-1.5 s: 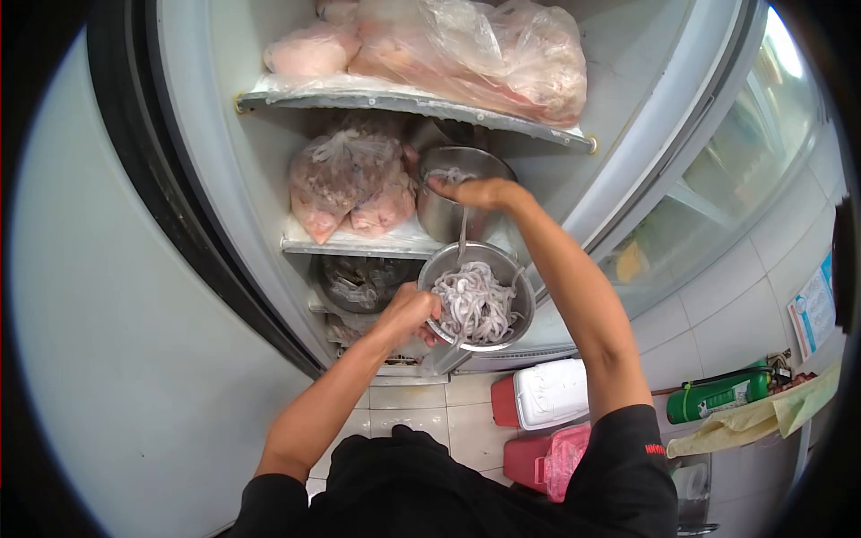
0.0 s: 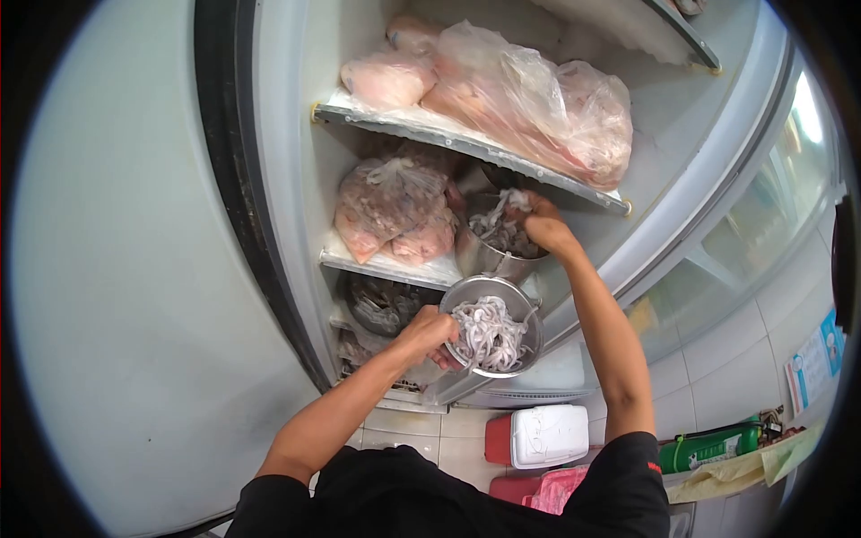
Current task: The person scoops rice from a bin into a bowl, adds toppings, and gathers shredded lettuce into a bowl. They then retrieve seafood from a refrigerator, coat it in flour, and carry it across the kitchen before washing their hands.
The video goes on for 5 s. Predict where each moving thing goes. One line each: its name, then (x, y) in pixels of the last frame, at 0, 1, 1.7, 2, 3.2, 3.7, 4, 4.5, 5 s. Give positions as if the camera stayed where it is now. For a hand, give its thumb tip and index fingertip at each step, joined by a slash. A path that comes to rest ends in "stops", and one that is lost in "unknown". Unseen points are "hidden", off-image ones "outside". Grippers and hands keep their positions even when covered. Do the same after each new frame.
steel mixing bowl: (491, 327) (425, 363) (318, 472) (248, 530) (100, 350) (119, 249) (125, 225) (122, 215) (91, 238)
bunch of raw squid strips: (488, 332) (424, 365) (322, 473) (252, 530) (102, 351) (119, 250) (125, 226) (122, 216) (89, 238)
left hand: (455, 331)/(460, 334) (387, 381)/(395, 375) (322, 513)/(322, 505) outside (105, 367)/(109, 367) (116, 262)/(120, 264) (120, 237)/(123, 241) (122, 228)/(123, 230) (95, 239)/(94, 245)
right hand: (508, 207)/(509, 200) (515, 330)/(510, 328) (372, 395)/(378, 399) (275, 460)/(287, 459) (223, 317)/(228, 320) (127, 267)/(131, 272) (128, 235)/(132, 238) (130, 208)/(136, 206) (91, 232)/(86, 236)

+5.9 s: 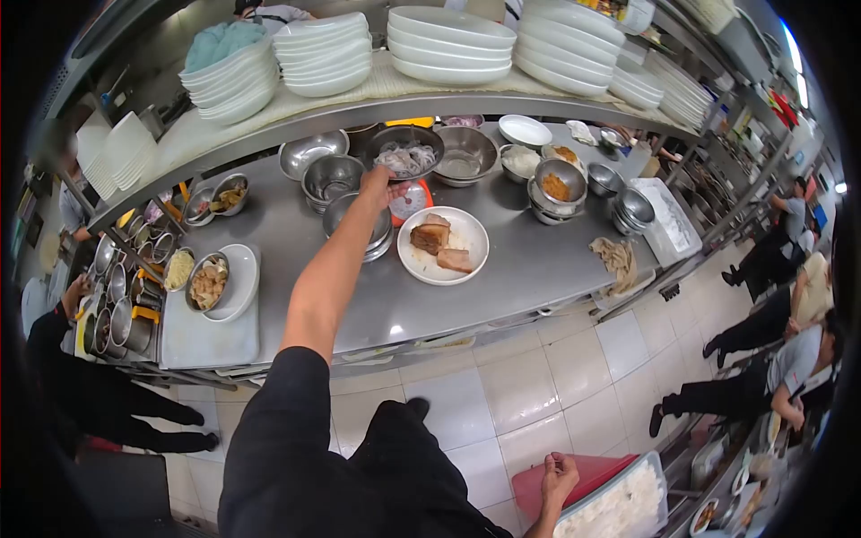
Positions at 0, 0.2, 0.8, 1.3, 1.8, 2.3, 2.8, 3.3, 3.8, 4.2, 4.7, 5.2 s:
steel mixing bowl: (402, 153) (402, 150) (402, 153) (402, 153) (470, 144) (658, 191) (705, 213) (703, 214) (705, 224) (709, 246) (709, 260) (718, 259)
bunch of raw squid strips: (405, 159) (405, 155) (402, 154) (402, 154) (472, 148) (660, 194) (705, 214) (704, 215) (706, 227) (710, 248) (710, 263) (726, 261)
left hand: (391, 170)/(396, 169) (389, 163)/(393, 164) (376, 155)/(373, 173) (364, 165)/(364, 166) (445, 153)/(446, 159) (656, 189)/(650, 182) (709, 219)/(700, 209) (709, 224)/(703, 218) (709, 233)/(702, 228) (709, 250)/(704, 244) (711, 262)/(707, 254) (718, 259)/(717, 254)
right hand: (548, 455)/(552, 453) (574, 421)/(578, 420) (593, 349)/(594, 349) (634, 372)/(636, 371) (754, 280)/(754, 279) (772, 154)/(769, 152) (728, 133)/(729, 135) (727, 126)/(726, 127) (758, 134)/(755, 132) (765, 221)/(762, 218) (742, 241)/(739, 238) (744, 244)/(740, 235)

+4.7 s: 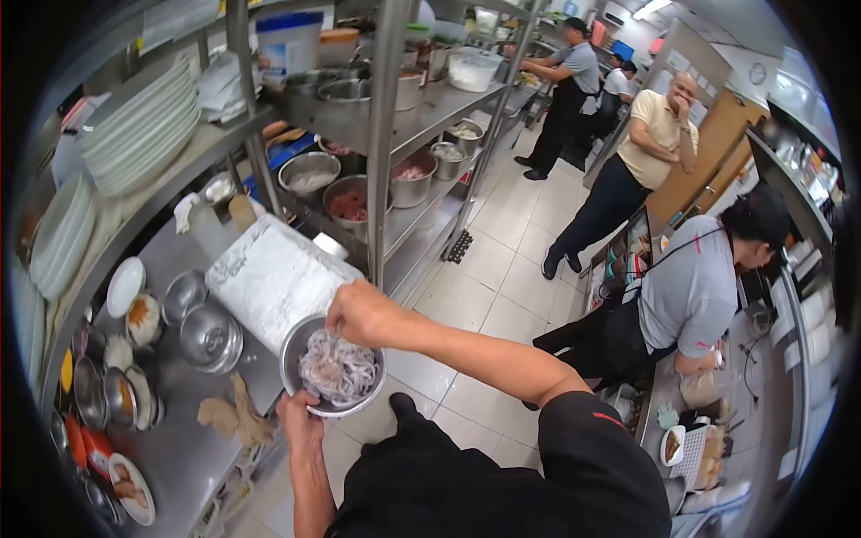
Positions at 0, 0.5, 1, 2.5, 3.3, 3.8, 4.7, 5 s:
steel mixing bowl: (332, 364) (349, 352) (344, 327) (357, 341) (357, 329) (364, 320) (258, 303) (259, 271)
bunch of raw squid strips: (336, 369) (352, 360) (347, 331) (340, 341) (343, 336) (353, 324) (254, 310) (252, 277)
left hand: (312, 394)/(304, 381) (325, 378)/(315, 375) (321, 360)/(315, 347) (336, 364)/(332, 348) (333, 359)/(328, 346) (346, 343)/(344, 330) (233, 328)/(231, 322) (230, 292)/(231, 288)
right hand: (346, 322)/(335, 323) (347, 331)/(328, 323) (365, 296)/(348, 291) (355, 356)/(337, 319) (361, 341)/(332, 313) (364, 331)/(336, 296) (250, 308)/(244, 270) (254, 274)/(248, 247)

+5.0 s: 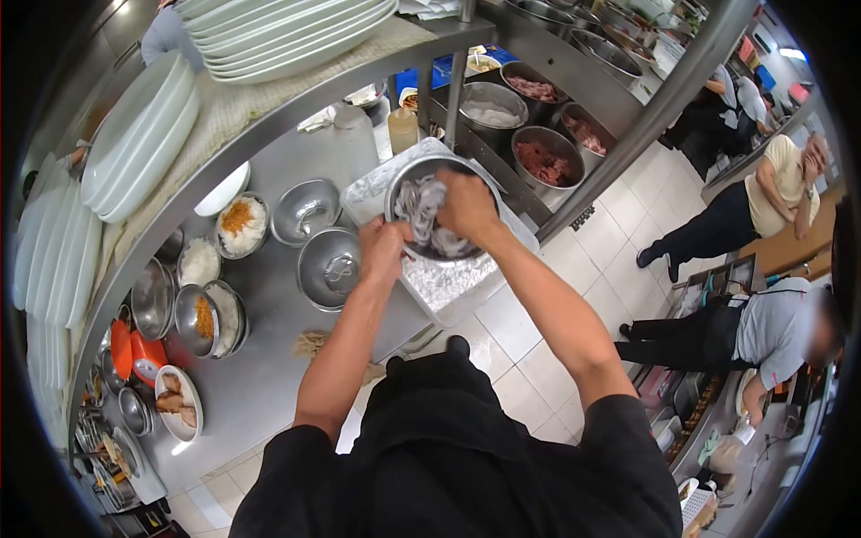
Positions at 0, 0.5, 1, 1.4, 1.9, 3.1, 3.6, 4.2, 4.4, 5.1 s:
steel mixing bowl: (443, 208) (448, 205) (410, 168) (358, 224) (337, 297) (346, 304) (350, 301) (355, 305) (354, 304) (363, 296)
bunch of raw squid strips: (428, 211) (440, 213) (453, 239) (443, 236) (435, 236) (427, 222) (424, 218) (419, 229) (426, 224) (430, 224)
left hand: (408, 227)/(407, 221) (415, 219)/(413, 213) (390, 192)/(386, 195) (329, 258)/(329, 244) (319, 339)/(312, 326) (329, 344)/(324, 330) (333, 340)/(328, 327) (336, 343)/(330, 329) (338, 342)/(332, 326) (339, 335)/(333, 320)
right hand: (443, 213)/(437, 177) (444, 223)/(429, 182) (461, 237)/(461, 206) (455, 249)/(476, 220) (433, 222)/(441, 187) (463, 264)/(477, 221) (438, 202)/(451, 182) (430, 204)/(434, 180) (440, 172)/(440, 149) (458, 213)/(452, 186)

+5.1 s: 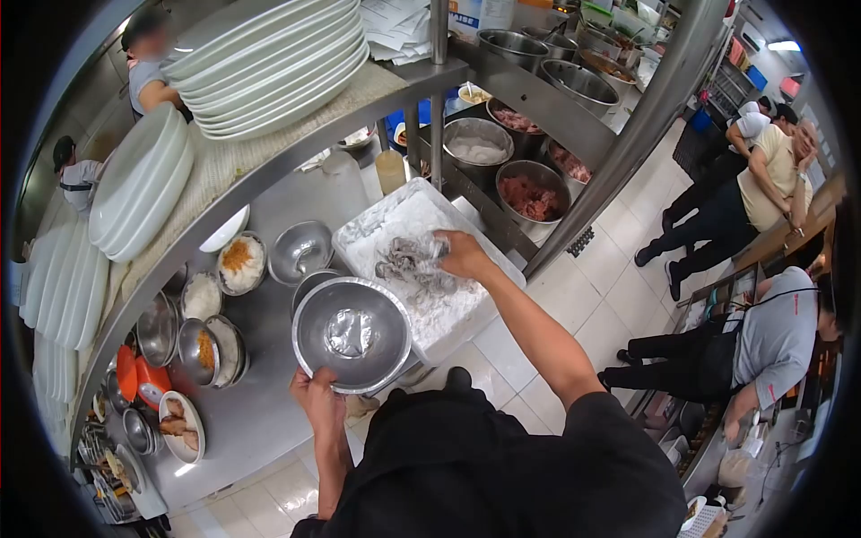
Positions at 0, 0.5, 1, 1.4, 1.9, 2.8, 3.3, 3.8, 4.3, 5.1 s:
steel mixing bowl: (351, 335) (357, 323) (356, 326) (341, 313) (339, 316) (338, 325) (343, 323) (350, 329) (354, 325) (344, 334)
left hand: (330, 371)/(323, 356) (334, 358)/(328, 340) (334, 360)/(323, 346) (319, 348)/(313, 334) (319, 351)/(314, 336) (320, 361)/(314, 344) (321, 359)/(316, 340) (326, 362)/(319, 342) (327, 356)/(323, 354) (322, 368)/(316, 355)
right hand: (443, 254)/(436, 227) (427, 296)/(406, 268) (420, 270)/(416, 246) (432, 235)/(428, 203) (445, 242)/(435, 215) (450, 254)/(445, 227) (426, 222)/(420, 202) (411, 292)/(403, 258) (411, 275)/(409, 253) (421, 287)/(417, 253)

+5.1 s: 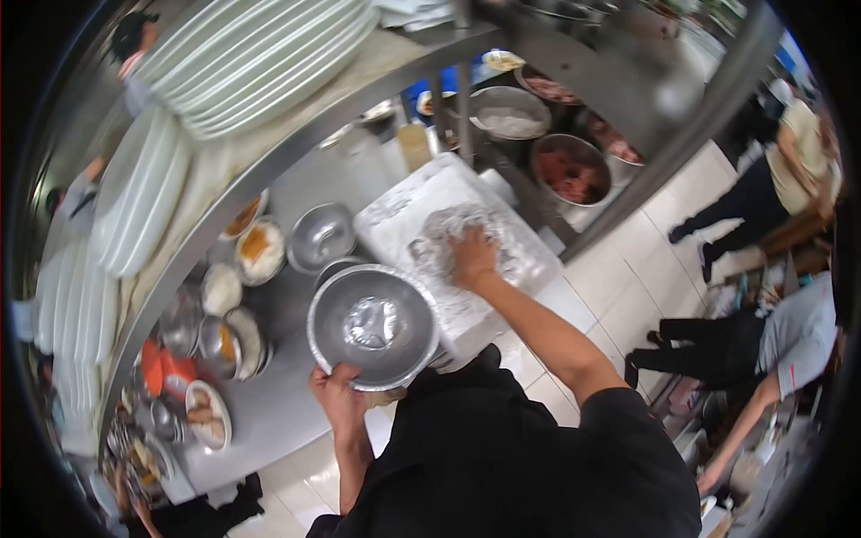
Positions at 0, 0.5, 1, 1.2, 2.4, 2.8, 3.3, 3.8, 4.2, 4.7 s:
steel mixing bowl: (373, 327) (377, 311) hidden hidden (373, 288) (353, 300) (358, 311) stops
right hand: (455, 269)/(451, 232) (448, 236)/(448, 206) (459, 253)/(449, 232) (453, 242)/(448, 214) (436, 236)/(435, 214) (459, 202)/(449, 175) (467, 260)/(464, 218) (481, 226)/(476, 206) (477, 232)/(475, 210) (459, 214)/(459, 197)

